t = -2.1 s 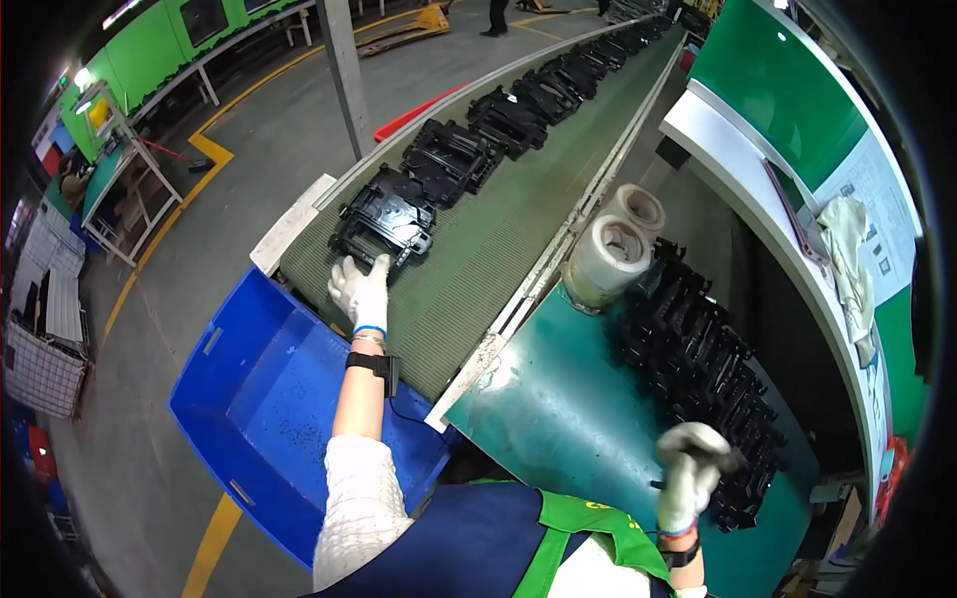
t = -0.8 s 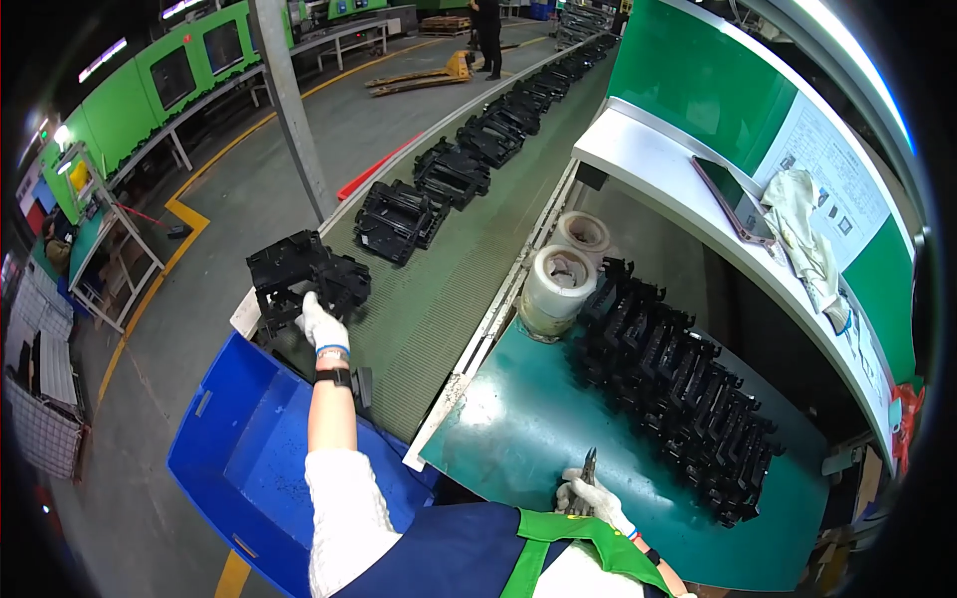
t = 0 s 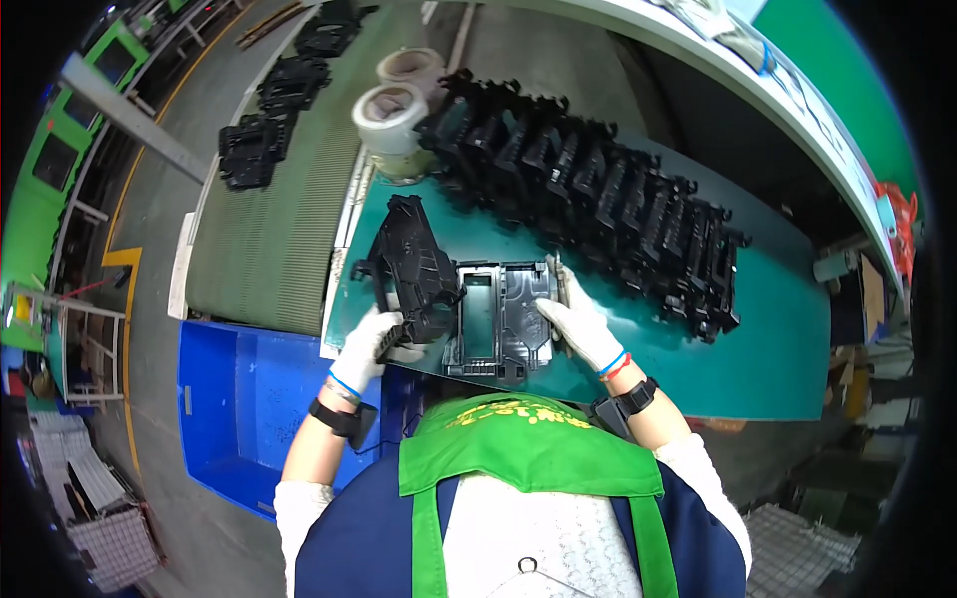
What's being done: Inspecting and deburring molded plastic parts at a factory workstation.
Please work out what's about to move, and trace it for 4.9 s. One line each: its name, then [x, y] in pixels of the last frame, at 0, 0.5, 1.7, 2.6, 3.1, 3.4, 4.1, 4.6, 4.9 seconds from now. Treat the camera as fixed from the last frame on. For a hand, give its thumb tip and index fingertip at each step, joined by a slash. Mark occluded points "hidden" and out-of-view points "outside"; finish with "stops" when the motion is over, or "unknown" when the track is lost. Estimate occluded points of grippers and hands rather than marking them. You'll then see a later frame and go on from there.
metal side cutters: [559, 284] [628, 320] [469, 245] [500, 219] [472, 300] [471, 292] stops
black molded plastic frame: [411, 272] [435, 291] [416, 287] [395, 271] [408, 288] stops
black molded plastic frame: [499, 318] [566, 337] [571, 330] stops
left hand: [393, 315]/[410, 309] [391, 295]/[383, 276] [385, 275]/[398, 254] [421, 295]/[395, 251] [454, 307]/[438, 264] [453, 309]/[439, 264] [453, 306]/[441, 288] [454, 310]/[441, 266] [457, 311]/[439, 264]
right hand: [538, 306]/[548, 264] [622, 340]/[636, 308] [478, 275]/[485, 253] [473, 247]/[483, 236] [447, 286]/[447, 292] [451, 290]/[452, 294] [445, 287]/[448, 287] [444, 297]/[448, 293] [451, 287]/[452, 290]

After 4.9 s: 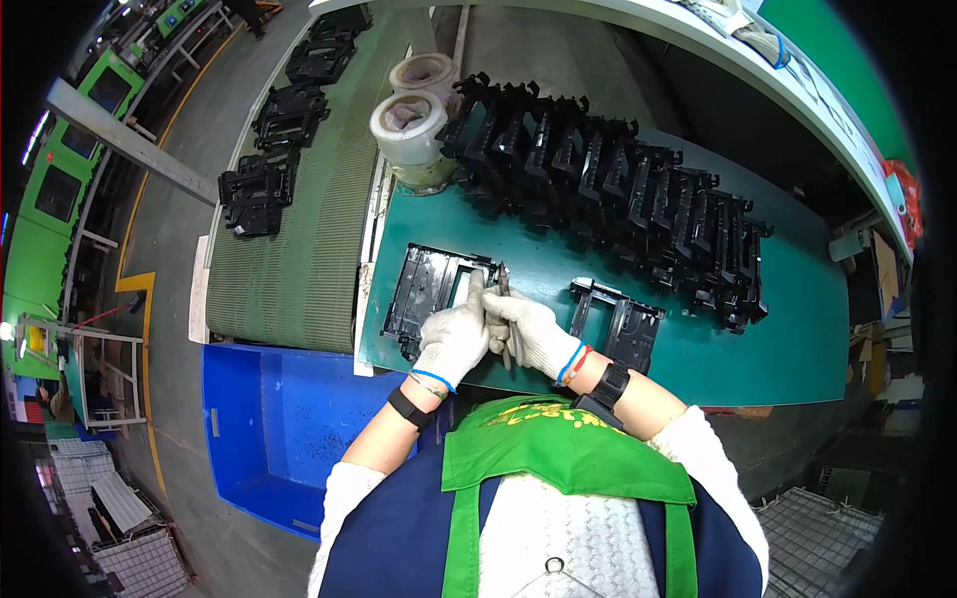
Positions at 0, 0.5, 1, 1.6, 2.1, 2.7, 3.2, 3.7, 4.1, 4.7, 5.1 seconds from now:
metal side cutters: [505, 299] [523, 338] [589, 377] [613, 391] [796, 455] [773, 337] [722, 350] [634, 368] [526, 383] [540, 299] [541, 313]
black molded plastic frame: [438, 298] [440, 297] [441, 298] [475, 315] [760, 389] [749, 265] [744, 279] stops
black molded plastic frame: [612, 332] [612, 332] [604, 344] [631, 349] [801, 422] [776, 308] [773, 292] stops
left hand: [491, 317]/[470, 272] [491, 319]/[470, 272] [498, 330]/[478, 279] [498, 368]/[501, 300] [752, 425]/[771, 363] [769, 273]/[765, 255] [699, 371]/[703, 343] [597, 359]/[606, 355] [502, 338]/[522, 333] [496, 339]/[484, 328] [513, 345]/[492, 351]
right hand: [486, 295]/[486, 297] [513, 378]/[511, 327] [590, 401]/[583, 362] [618, 405]/[614, 380] [774, 455]/[787, 438] [753, 335]/[768, 321] [773, 350]/[786, 333] [600, 382]/[569, 383] [533, 378]/[499, 382] [542, 319]/[517, 320] [537, 322]/[522, 327]

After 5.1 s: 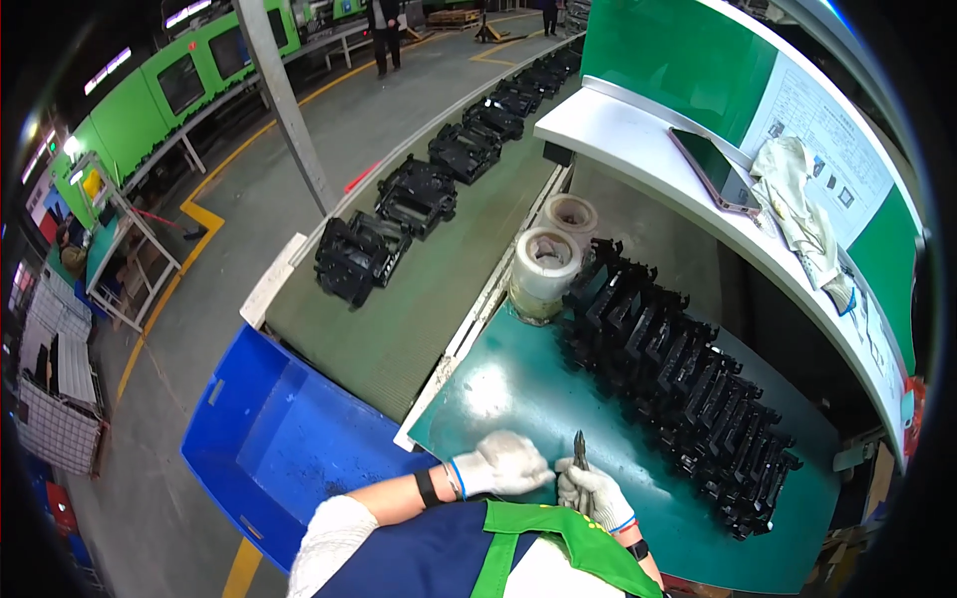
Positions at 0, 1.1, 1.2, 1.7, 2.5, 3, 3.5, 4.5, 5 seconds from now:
metal side cutters: [580, 460] [575, 461] [575, 460] [576, 457] [554, 462] [551, 457] [543, 455] [553, 464] [559, 448]
left hand: [545, 477]/[524, 475] [560, 425]/[571, 394] [532, 359]/[525, 312] [560, 426]/[572, 379] [562, 439]/[571, 445] [552, 431]/[561, 428] [544, 425]/[546, 426] [442, 343]/[443, 290] [506, 425]/[522, 400]
right hand: [575, 467]/[559, 466] [570, 470]/[560, 467] [569, 471]/[561, 470] [570, 471]/[559, 463] [561, 471]/[539, 465] [557, 473]/[533, 461] [553, 477]/[528, 463] [552, 483]/[546, 482] [555, 481]/[547, 472]

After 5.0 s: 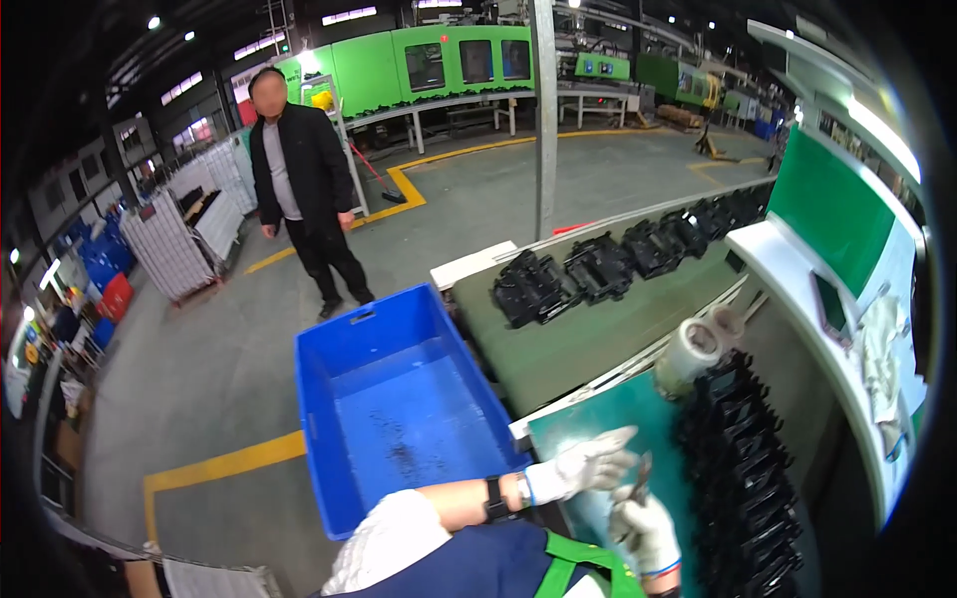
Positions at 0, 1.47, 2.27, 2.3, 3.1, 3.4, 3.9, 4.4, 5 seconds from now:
metal side cutters: [641, 481] [684, 437] [618, 461] [617, 461] [625, 477] [639, 478] [642, 486] [634, 489] [691, 501]
black molded plastic frame: [525, 290] [525, 290] [525, 290] [525, 290] [525, 290] [525, 290] [493, 291] [517, 299] [635, 463]
black molded plastic frame: [555, 287] [555, 287] [555, 287] [555, 287] [555, 287] [555, 287] [555, 287] [535, 310] [629, 511]
left hand: [617, 440]/[632, 436] [597, 434]/[624, 454] [604, 464]/[627, 485] [603, 464]/[625, 486] [572, 415]/[574, 427] [526, 333]/[524, 317] [533, 313]/[525, 306] [554, 324]/[548, 301] [660, 474]/[633, 457]
right hand: [625, 504]/[619, 501] [661, 476]/[655, 452] [610, 492]/[596, 472] [611, 492]/[595, 472] [613, 493]/[604, 485] [624, 492]/[618, 486] [630, 494]/[622, 488] [621, 498]/[615, 492] [662, 507]/[665, 500]

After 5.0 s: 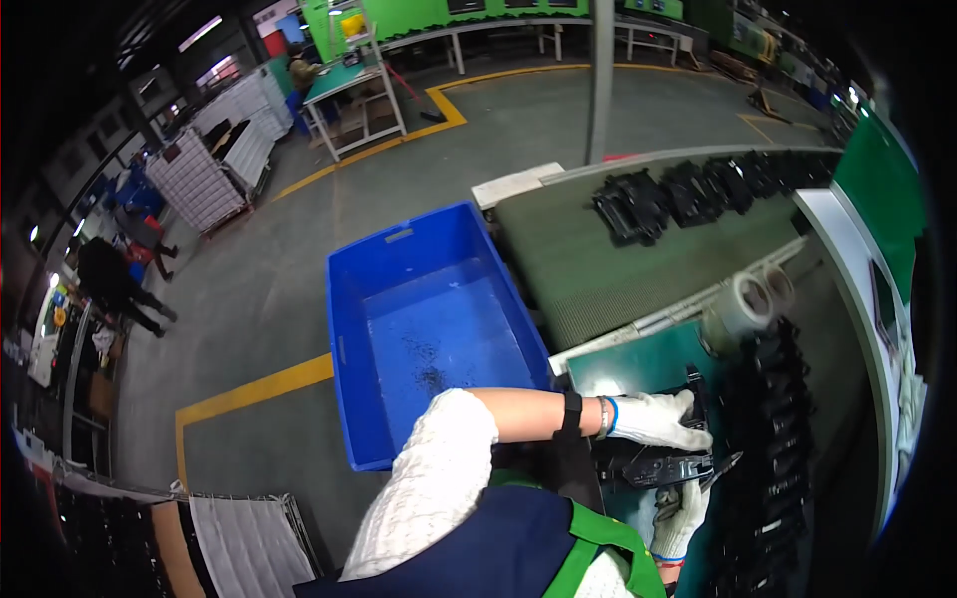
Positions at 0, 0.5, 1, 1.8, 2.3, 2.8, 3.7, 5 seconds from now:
metal side cutters: [718, 471] [683, 538] [655, 546] [710, 530] [711, 519] [701, 506] [636, 575] outside
black molded plastic frame: [673, 419] [667, 406] [688, 413] [688, 413] hidden hidden [661, 398] outside
black molded plastic frame: [658, 469] [658, 496] [663, 501] [677, 516] [709, 436] [698, 448] [689, 532] outside
left hand: [698, 437]/[670, 411] [690, 395]/[678, 381] [649, 467]/[667, 452] [675, 484]/[697, 495] [677, 415]/[675, 419] [666, 434]/[666, 441] [666, 370]/[686, 345] outside
right hand: [690, 471]/[693, 464] [675, 529]/[668, 531] [641, 565]/[664, 554] [712, 555]/[725, 536] [688, 532]/[718, 521] [683, 517]/[707, 508] [631, 577]/[645, 564] outside

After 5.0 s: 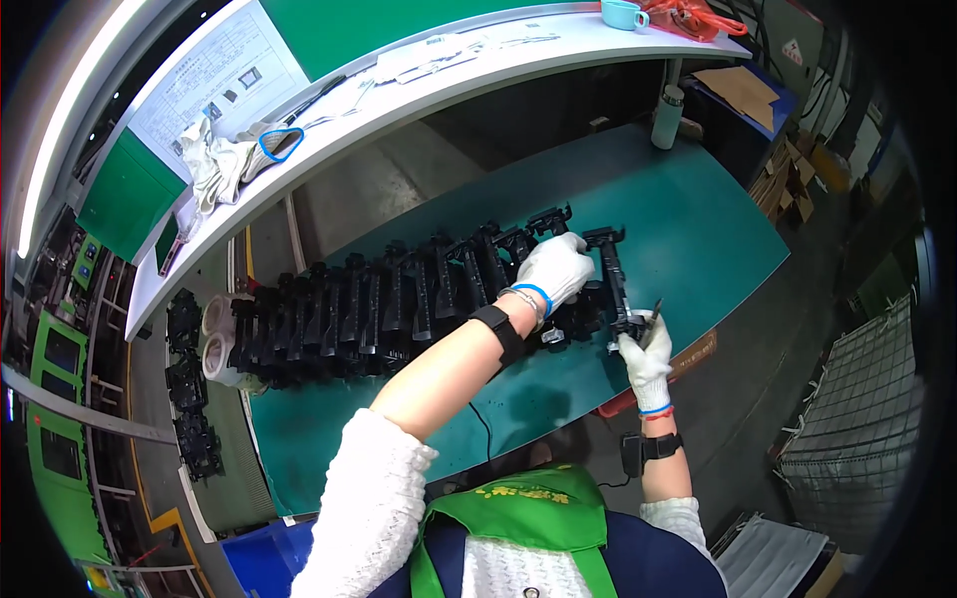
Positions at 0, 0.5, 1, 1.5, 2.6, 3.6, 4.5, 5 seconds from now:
metal side cutters: [652, 321] [558, 371] [445, 419] [345, 452] [321, 473] [371, 447] [432, 433] [400, 402]
black molded plastic frame: [613, 287] [580, 276] stops
black molded plastic frame: [197, 444] [197, 444] [197, 444] [197, 444] [181, 464] [265, 438] [286, 441] [286, 441]
black molded plastic frame: hidden hidden hidden hidden [206, 443] [307, 442] [395, 437] [331, 443]
left hand: [589, 262]/[584, 250] [547, 382]/[545, 346] [300, 468]/[292, 457] [228, 492]/[222, 502] [194, 454]/[196, 445] [259, 462]/[255, 441] [370, 458]/[369, 445] [328, 452]/[338, 436]
right hand: [620, 334]/[630, 312] [622, 334]/[627, 302] [487, 381]/[476, 352] [351, 464]/[338, 445] [324, 484]/[317, 465] [370, 468]/[371, 448] [457, 436]/[454, 417] [410, 423]/[414, 402]

